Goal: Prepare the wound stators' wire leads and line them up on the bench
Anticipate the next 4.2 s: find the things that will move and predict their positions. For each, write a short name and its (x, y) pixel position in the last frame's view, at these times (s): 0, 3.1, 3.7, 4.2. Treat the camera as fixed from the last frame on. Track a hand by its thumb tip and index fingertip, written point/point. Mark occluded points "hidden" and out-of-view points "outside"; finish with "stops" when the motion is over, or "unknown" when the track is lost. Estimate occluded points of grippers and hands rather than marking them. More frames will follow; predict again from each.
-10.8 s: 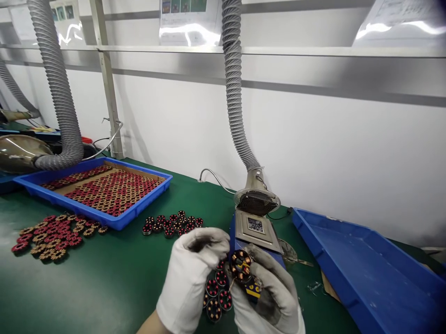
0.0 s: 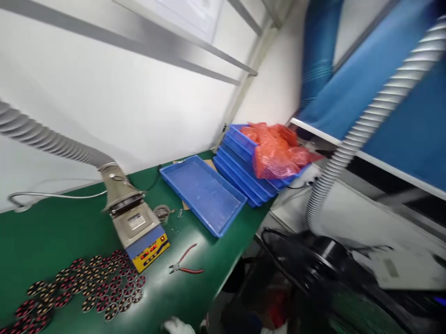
right hand: (177, 317)/(179, 304) outside unknown

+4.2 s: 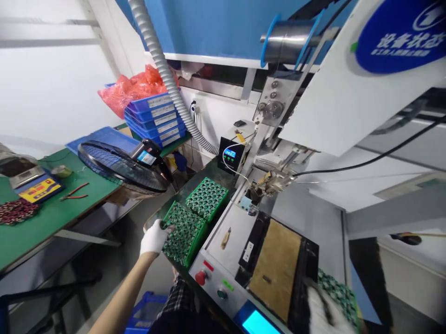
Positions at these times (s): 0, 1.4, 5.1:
green circuit board panel: (180, 230) (281, 254) (283, 252)
left hand: (173, 225)/(164, 224) (281, 278)/(271, 245) (155, 279)/(155, 280)
right hand: (298, 286)/(297, 277) (311, 247)/(314, 242) (264, 264)/(257, 255)

